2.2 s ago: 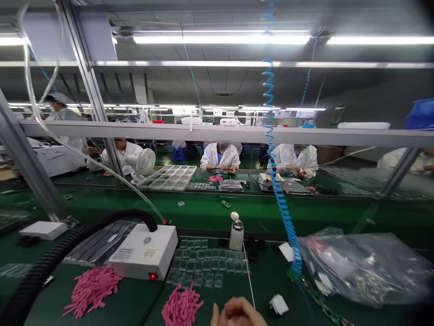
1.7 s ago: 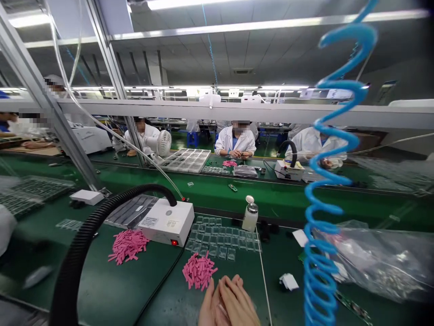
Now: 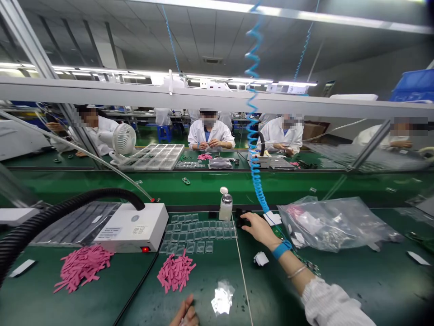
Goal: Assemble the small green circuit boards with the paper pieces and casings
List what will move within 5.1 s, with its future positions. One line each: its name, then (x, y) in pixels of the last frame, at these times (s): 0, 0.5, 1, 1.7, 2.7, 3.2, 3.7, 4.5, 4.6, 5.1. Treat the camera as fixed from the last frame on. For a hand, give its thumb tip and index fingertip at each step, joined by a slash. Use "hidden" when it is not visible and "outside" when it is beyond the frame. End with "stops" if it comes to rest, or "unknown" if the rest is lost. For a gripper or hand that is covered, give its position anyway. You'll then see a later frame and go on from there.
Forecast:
small dark glass display panel: (242, 222) (242, 221) (228, 244) (203, 298) (207, 299) (207, 300) (208, 301) (199, 296) (199, 298) (208, 308)
right hand: (242, 224)/(241, 218) (240, 223)/(240, 217) (229, 253)/(223, 233) (206, 292)/(205, 295) (210, 291)/(208, 296) (211, 292)/(210, 299) (217, 296)/(218, 301) (229, 288)/(229, 290) (229, 288)/(228, 286) (212, 320)/(207, 301)

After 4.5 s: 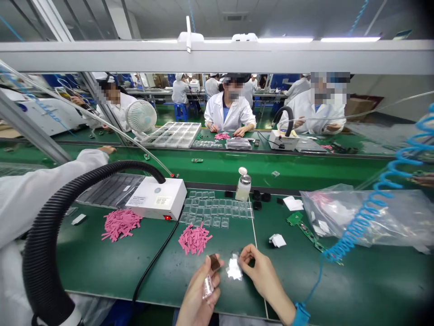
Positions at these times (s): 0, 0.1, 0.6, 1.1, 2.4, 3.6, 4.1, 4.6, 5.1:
small dark glass display panel: (214, 262) (215, 263) (223, 273) (226, 267) (223, 276) (224, 281) (199, 278) outside outside
clear plastic casing: (207, 288) (208, 288) hidden hidden hidden hidden (189, 304) hidden hidden
left hand: (212, 255)/(218, 257) (213, 256)/(218, 257) (223, 279)/(223, 258) (223, 282)/(219, 252) (231, 289)/(230, 265) (225, 291)/(230, 273) (193, 274)/(204, 262) outside outside
right hand: (242, 259)/(243, 261) (243, 259)/(242, 258) (227, 283)/(223, 268) (230, 279)/(229, 265) (230, 272)/(225, 274) (234, 279)/(233, 286) (239, 263)/(240, 264) (237, 266)/(239, 260) (236, 268)/(238, 265)

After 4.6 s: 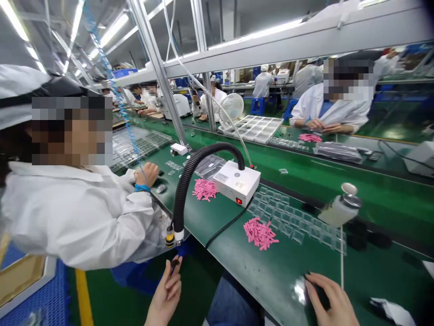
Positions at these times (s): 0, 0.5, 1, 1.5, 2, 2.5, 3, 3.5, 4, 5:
small dark glass display panel: (174, 264) (175, 257) (178, 250) (184, 243) (178, 251) (264, 274) (296, 285) (286, 277) (287, 277) hidden
white paper square: (389, 310) (389, 310) (389, 310) (389, 310) (389, 310) (389, 310) (389, 310) (389, 310) (389, 310) (391, 299)
left hand: (171, 263)/(178, 259) (185, 255)/(182, 251) (181, 246)/(179, 245) (183, 242)/(184, 240) (174, 252)/(181, 248) (264, 280)/(258, 261) (299, 293)/(292, 272) (267, 241)/(287, 242) (277, 247)/(296, 251) unknown
right hand: (307, 286)/(307, 281) (308, 287)/(306, 286) (308, 286)/(307, 284) (309, 285)/(306, 283) (309, 283)/(306, 282) (299, 297)/(299, 280) (301, 300)/(304, 290) (294, 292)/(296, 284) (287, 289)/(294, 282) outside/(394, 283)

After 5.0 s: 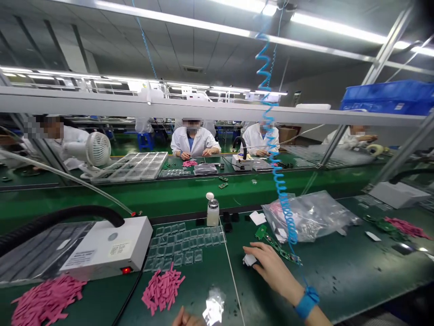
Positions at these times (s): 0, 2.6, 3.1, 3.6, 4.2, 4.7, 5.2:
white paper square: (250, 259) (213, 320) (215, 322) (208, 315) (151, 315) outside (173, 304)
right hand: (260, 263)/(244, 249) (215, 306)/(209, 307) (216, 307)/(213, 312) (219, 299)/(222, 308) (200, 282)/(193, 278) (192, 283)/(189, 290) (184, 314)/outside

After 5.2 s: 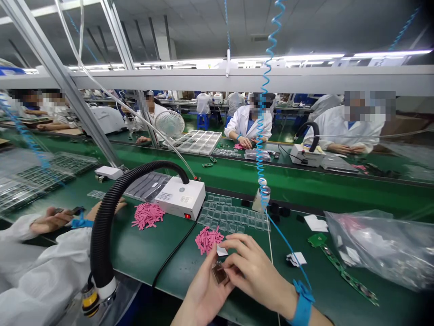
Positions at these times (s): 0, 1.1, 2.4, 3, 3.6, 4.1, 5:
small dark glass display panel: (220, 273) hidden (234, 272) hidden hidden hidden hidden
clear plastic casing: (220, 275) hidden (233, 274) (225, 267) (226, 271) (223, 269) (224, 268)
white paper square: (222, 252) (228, 254) (244, 247) (232, 267) (229, 269) (224, 267) (225, 266)
left hand: (218, 247)/(223, 250) (222, 250)/(228, 248) (225, 248)/(233, 241) (222, 250)/(225, 242) (224, 251)/(226, 245) (219, 249)/(224, 242) (223, 248)/(228, 243)
right hand: (232, 264)/(228, 272) (226, 264)/(224, 271) (244, 253)/(250, 249) (230, 272)/(227, 258) (225, 269)/(226, 266) (229, 276)/(227, 262) (234, 273)/(231, 274)

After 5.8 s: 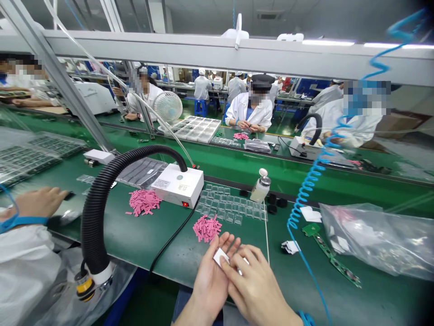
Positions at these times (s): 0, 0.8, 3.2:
clear plastic casing: (221, 260) (243, 259) hidden
left hand: (221, 237)/(226, 236) (244, 259)/(247, 254) unknown
right hand: (227, 273)/(217, 261) (250, 258)/(246, 255) unknown

